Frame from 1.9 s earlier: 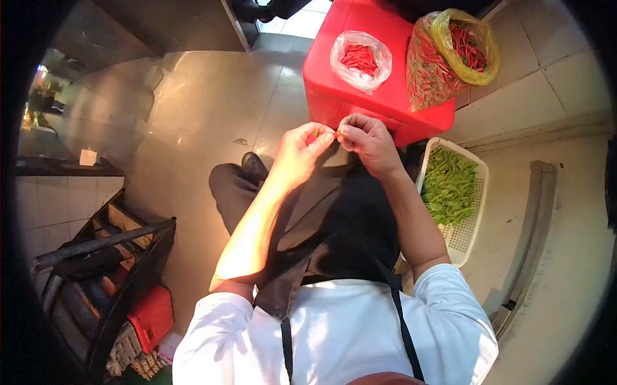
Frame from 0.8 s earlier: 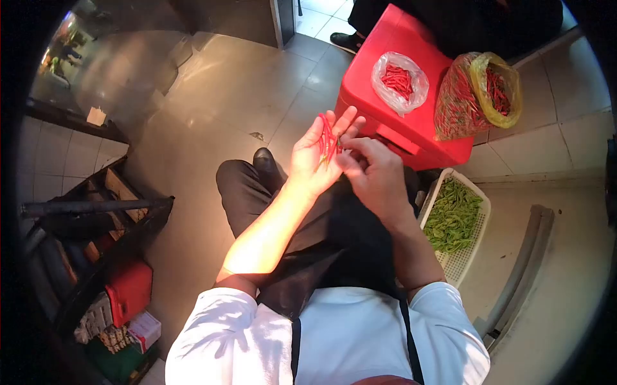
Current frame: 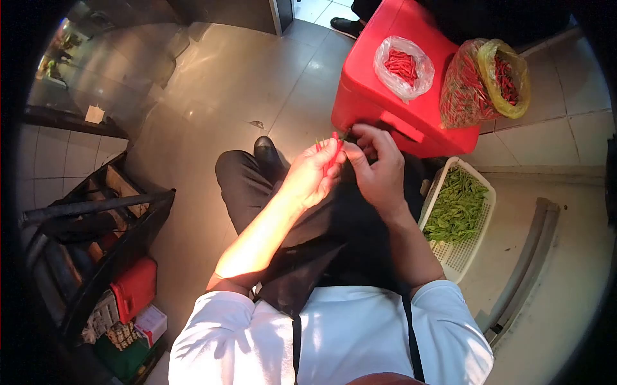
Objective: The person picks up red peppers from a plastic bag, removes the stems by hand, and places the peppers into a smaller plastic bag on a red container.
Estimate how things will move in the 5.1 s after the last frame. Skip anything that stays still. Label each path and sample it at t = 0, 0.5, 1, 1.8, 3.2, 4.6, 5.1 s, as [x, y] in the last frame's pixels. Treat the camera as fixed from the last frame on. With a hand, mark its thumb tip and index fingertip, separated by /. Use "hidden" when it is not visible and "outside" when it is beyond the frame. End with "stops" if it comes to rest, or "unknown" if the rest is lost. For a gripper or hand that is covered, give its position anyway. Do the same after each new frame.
bunch of red chili peppers: [335, 149] [350, 156] [338, 161] [352, 159] [331, 128] [353, 151] [347, 146]
left hand: [329, 140]/[341, 148] [346, 152]/[353, 166] [357, 163]/[362, 167] [346, 147]/[352, 160] [314, 110]/[331, 104] [350, 144]/[360, 151] [345, 138]/[356, 145]
right hand: [348, 149]/[353, 135] [366, 147]/[364, 158] [357, 164]/[354, 155] [372, 158]/[374, 153] [404, 121]/[410, 111] [370, 145]/[367, 150] [367, 144]/[365, 147]

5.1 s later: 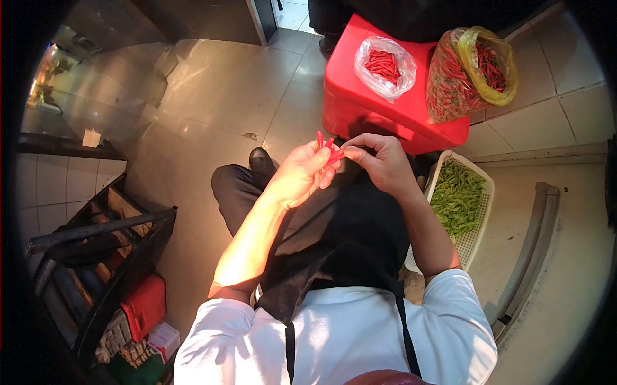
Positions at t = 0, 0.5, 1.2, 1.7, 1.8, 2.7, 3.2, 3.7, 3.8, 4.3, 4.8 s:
bunch of red chili peppers: [329, 153] [343, 156] [385, 65] [383, 62] hidden hidden hidden hidden hidden hidden hidden
single red chili pepper: hidden hidden hidden hidden hidden hidden [350, 141] [362, 142] [358, 132] hidden hidden
left hand: [326, 146]/[338, 152] [335, 147]/[347, 154] [381, 56]/[388, 59] [388, 47]/[389, 53] [380, 41]/[385, 47] [338, 148]/[342, 140] [349, 148]/[351, 151] [363, 144]/[363, 144] [361, 135]/[361, 139] [389, 81]/[380, 106] [310, 189]/[301, 183]
right hand: [349, 150]/[347, 153] [359, 145]/[357, 156] [431, 153]/[424, 158] [447, 160]/[439, 164] [446, 159]/[437, 163] [456, 87]/[456, 82] [359, 141]/[358, 134] [387, 128]/[384, 139] [397, 124]/[394, 142] [443, 146]/[435, 172] [497, 54]/[503, 64]

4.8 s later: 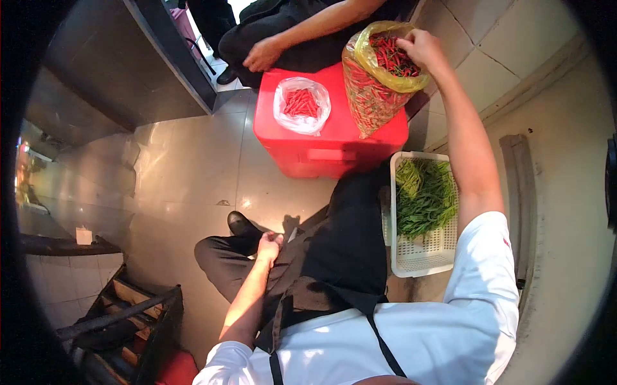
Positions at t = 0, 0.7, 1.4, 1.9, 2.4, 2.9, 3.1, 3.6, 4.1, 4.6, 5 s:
bunch of red chili peppers: hidden [404, 53] [415, 34] [296, 209] [280, 218] [280, 220] [277, 213] [260, 200] [253, 198] [250, 203] [265, 208]
left hand: [282, 237]/[273, 233] [285, 236]/[279, 232] [282, 229]/[278, 227] [279, 177]/[319, 190] [266, 200]/[293, 195] [265, 198]/[293, 195] [262, 197]/[289, 191] [245, 195]/[259, 177] [240, 194]/[253, 176] [241, 198]/[254, 184] [255, 197]/[268, 192]
right hand: [395, 41]/[408, 46] [400, 57]/[405, 48] [416, 27]/[416, 26] [297, 208]/[289, 199] [288, 224]/[277, 209] [293, 226]/[274, 205] [286, 212]/[273, 192] [274, 217]/[279, 201] [265, 213]/[266, 200] [261, 209]/[262, 197] [270, 198]/[269, 192]

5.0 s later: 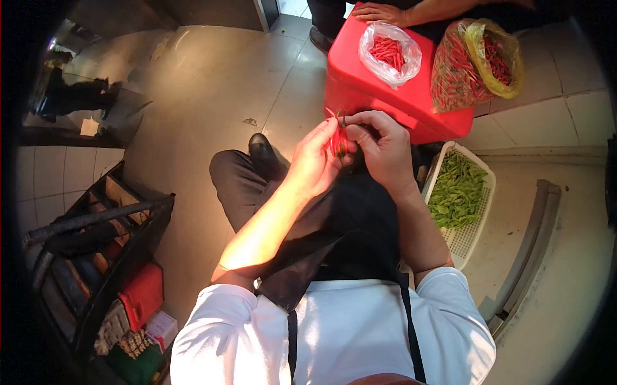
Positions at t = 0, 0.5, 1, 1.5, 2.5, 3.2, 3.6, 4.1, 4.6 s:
left hand: [330, 122]/[346, 123] [351, 138]/[355, 141] [351, 140]/[359, 138] [354, 142]/[364, 141] [349, 143]/[358, 146] [353, 146]/[363, 149] [345, 137]/[358, 142] [328, 120]/[338, 115] [338, 121]/[345, 121]
right hand: [352, 129]/[353, 123] [366, 130]/[365, 136] [511, 53]/[519, 54] [364, 127]/[366, 125] [434, 88]/[431, 106] [357, 135]/[356, 131] [378, 112]/[379, 112] [338, 141]/[345, 139] [352, 131]/[351, 133]

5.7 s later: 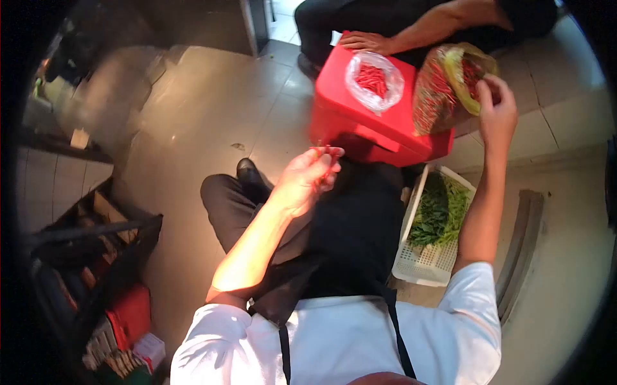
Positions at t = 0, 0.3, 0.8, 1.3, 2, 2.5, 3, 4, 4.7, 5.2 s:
bunch of red chili peppers: [323, 159] [333, 166] [336, 172] [335, 163] [318, 158] [320, 150] [310, 154] [315, 168] [333, 160] [347, 153]
left hand: [328, 155]/[336, 153] [343, 163]/[347, 162] [342, 157]/[351, 158] [323, 150]/[336, 157] [317, 153]/[316, 157] [317, 148]/[316, 152] [312, 149]/[317, 151] [316, 158]/[320, 164] [360, 109]/[363, 112] [345, 135]/[360, 129]
right hand: [475, 86]/[478, 80] [351, 167]/[350, 146] [351, 166]/[344, 156] [355, 156]/[353, 147] [387, 89]/[388, 82] [356, 121]/[354, 116] [322, 154]/[323, 150] [351, 148]/[349, 153] [421, 150]/[417, 154] [454, 117]/[456, 116]

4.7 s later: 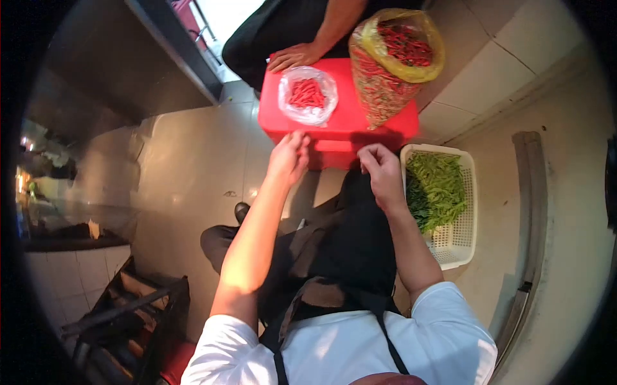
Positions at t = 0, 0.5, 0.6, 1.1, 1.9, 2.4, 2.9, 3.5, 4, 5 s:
bunch of red chili peppers: [278, 196] [287, 186] [276, 189] [252, 193] [262, 196] [246, 196] [259, 189] [274, 195] [282, 208] [280, 200]
left hand: [297, 132]/[303, 132] [277, 171]/[291, 158] [265, 175]/[278, 163] [239, 184]/[246, 173] [249, 184]/[252, 169] [232, 187]/[235, 171] [239, 187]/[245, 172] [241, 186]/[275, 183] [277, 197]/[288, 196] [280, 197]/[288, 199]
right hand: [365, 150]/[362, 155] [382, 102]/[387, 98] [340, 149]/[343, 145] [270, 193]/[273, 189] [321, 140]/[322, 140] [303, 161]/[306, 149] [274, 191]/[275, 185] [290, 188]/[287, 184] [290, 193]/[289, 189] [288, 193]/[289, 188]

